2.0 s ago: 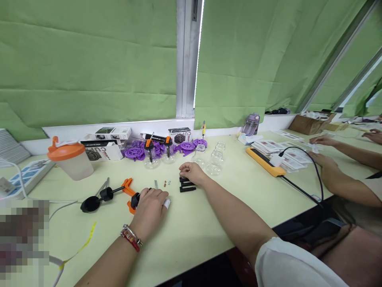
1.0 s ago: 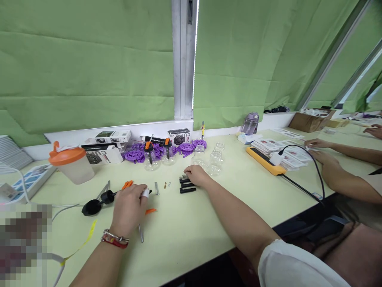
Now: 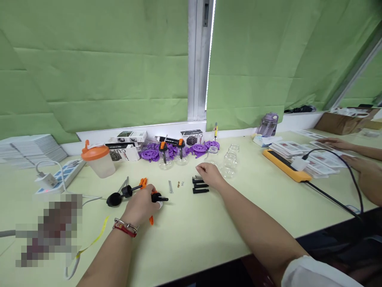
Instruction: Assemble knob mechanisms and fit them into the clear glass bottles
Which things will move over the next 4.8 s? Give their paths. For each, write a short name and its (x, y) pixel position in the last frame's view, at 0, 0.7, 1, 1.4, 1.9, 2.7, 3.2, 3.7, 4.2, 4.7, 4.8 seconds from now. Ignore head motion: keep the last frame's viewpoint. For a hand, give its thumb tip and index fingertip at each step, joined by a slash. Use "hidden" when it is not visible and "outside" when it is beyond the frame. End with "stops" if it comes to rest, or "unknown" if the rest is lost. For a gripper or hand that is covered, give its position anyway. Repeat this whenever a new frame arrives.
black sprayer cap with metal tube: (156, 197) (169, 198) (169, 197) (167, 193) (132, 175) (140, 178) (103, 175) (99, 172) (97, 173) (110, 185) (112, 187)
orange trigger handle: (152, 219) (159, 201) (156, 216) (158, 210) (133, 190) (143, 193) (161, 189) (155, 180) (150, 184) (144, 183) (144, 183)
left hand: (158, 202)/(157, 193) (168, 204)/(173, 191) (174, 203)/(172, 194) (168, 194)/(172, 189) (133, 174)/(139, 173) (142, 175)/(146, 175) (107, 172)/(102, 172) (108, 175)/(98, 166) (104, 177)/(99, 167) (110, 192)/(114, 183) (111, 194)/(116, 185)
right hand: (197, 167)/(197, 174) (171, 192)/(173, 195) (173, 193)/(172, 195) (173, 195)/(172, 195) (177, 189)/(178, 193) (152, 183)/(154, 192) (159, 185)/(159, 184) (157, 175)/(154, 176) (158, 189)/(146, 181) (153, 194)/(142, 191) (153, 194)/(140, 191)

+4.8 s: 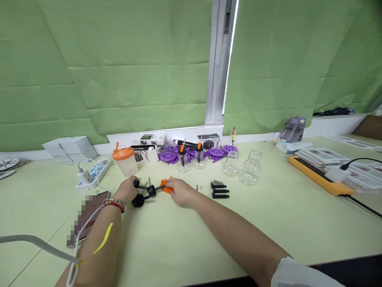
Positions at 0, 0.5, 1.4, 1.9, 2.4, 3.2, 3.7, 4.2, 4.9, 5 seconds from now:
black sprayer head with orange trigger: (199, 148) (200, 146) (189, 172) (177, 196) (176, 194) (175, 192) (171, 189) (171, 190) (174, 192) (174, 195)
clear glass bottle: (199, 163) (200, 161) (190, 201) (177, 235) (173, 228) (172, 224) (171, 219) (172, 219) (195, 195) (195, 196)
black plastic tube: hidden hidden hidden (180, 227) (176, 224) (175, 220) (174, 215) (174, 215) (194, 194) (193, 195)
small brass nozzle: hidden hidden hidden (205, 186) (202, 187) (200, 185) (198, 187) hidden hidden hidden
left hand: (136, 191)/(140, 183) (140, 188)/(143, 178) (196, 194)/(188, 161) (183, 202)/(186, 202) (181, 195)/(184, 202) (179, 194)/(183, 201) (174, 190)/(179, 196) (173, 190)/(178, 194) (178, 188)/(178, 188) (177, 186)/(178, 194)
right hand: (174, 194)/(162, 190) (194, 158)/(193, 145) (188, 184)/(191, 163) (206, 175)/(209, 191) (202, 182)/(204, 190) (202, 181)/(202, 188) (202, 190)/(199, 193) (201, 191)/(198, 192) (203, 182)/(199, 190) (202, 182)/(200, 189)

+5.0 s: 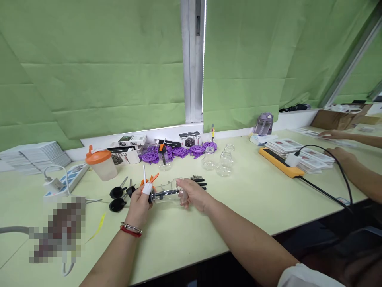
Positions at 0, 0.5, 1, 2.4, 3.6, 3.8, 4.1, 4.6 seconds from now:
clear glass bottle: (173, 193) (171, 189) (172, 191) (169, 190) (232, 177) (227, 177) (221, 172) (217, 164)
left hand: (153, 185)/(154, 192) (150, 182)/(152, 193) (149, 184)/(150, 194) (146, 182)/(149, 194) (145, 183)/(144, 195) stops
right hand: (177, 179)/(177, 185) (180, 184)/(176, 171) (180, 184)/(175, 175) (174, 194)/(176, 171) (230, 181)/(237, 172) (225, 184)/(232, 173) (218, 183)/(228, 171) (210, 174)/(224, 159)

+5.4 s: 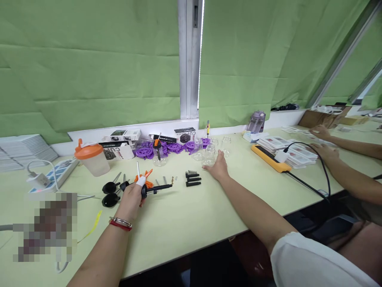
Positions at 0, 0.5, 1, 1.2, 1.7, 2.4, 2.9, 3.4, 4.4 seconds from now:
black sprayer head with orange trigger: (144, 191) (146, 191) (154, 183) (157, 188) (160, 192) (164, 193) stops
black plastic tube: (163, 187) (160, 190) (169, 179) (172, 185) (173, 192) stops
left hand: (145, 178)/(147, 188) (149, 178)/(151, 189) (154, 187)/(153, 176) (161, 187)/(160, 186) (166, 191)/(160, 192) (169, 195)/(162, 197) (169, 194)/(162, 196) stops
right hand: (203, 164)/(219, 149) (169, 192)/(162, 191) (175, 174)/(172, 180) (176, 181)/(174, 186) (178, 191)/(175, 189) stops

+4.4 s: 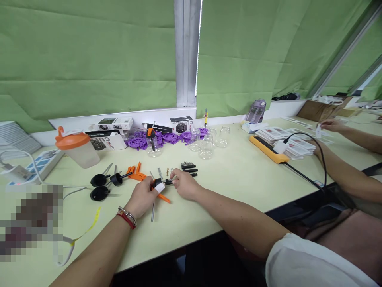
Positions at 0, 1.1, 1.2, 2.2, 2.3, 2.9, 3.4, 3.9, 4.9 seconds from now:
black sprayer head with orange trigger: (158, 185) (158, 185) (158, 185) (143, 196) (143, 196) (141, 199) (140, 199) (139, 202) (134, 194)
black plastic tube: (169, 182) (169, 182) (169, 182) (161, 188) (161, 188) (162, 188) (160, 187) (161, 190) (185, 181)
left hand: (163, 184)/(155, 189) (163, 184)/(154, 189) (163, 183)/(155, 189) (157, 193)/(157, 187) (157, 193)/(157, 188) (155, 190)/(154, 189) (152, 190)/(151, 187) (154, 191)/(154, 191) (171, 187)/(176, 180)
right hand: (174, 182)/(170, 179) (174, 182)/(171, 178) (175, 181)/(171, 177) (164, 190)/(164, 187) (164, 190)/(164, 187) (172, 204)/(171, 205) (176, 194)/(181, 199) (171, 184)/(168, 179) (189, 182)/(187, 182)

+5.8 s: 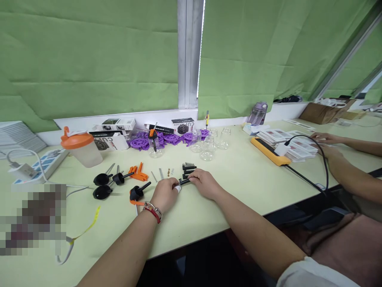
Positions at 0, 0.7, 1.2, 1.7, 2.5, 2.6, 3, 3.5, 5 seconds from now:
small metal spring: hidden (178, 183) (175, 183) (184, 157) (186, 158) (186, 158) (188, 160) (188, 162) hidden
left hand: (178, 187)/(180, 189) (174, 185)/(177, 188) (174, 186)/(178, 187) (174, 186)/(176, 181) (180, 189)/(186, 184) (179, 189)/(185, 184) (180, 188)/(185, 182) (181, 190)/(187, 185) (180, 189)/(185, 186)
right hand: (191, 178)/(187, 179) (193, 180)/(193, 181) (182, 183)/(179, 186) (186, 162)/(180, 157) (183, 162)/(182, 157) (184, 159)/(183, 154) (190, 159)/(186, 158) (189, 160)/(187, 161) (179, 166)/(180, 158)

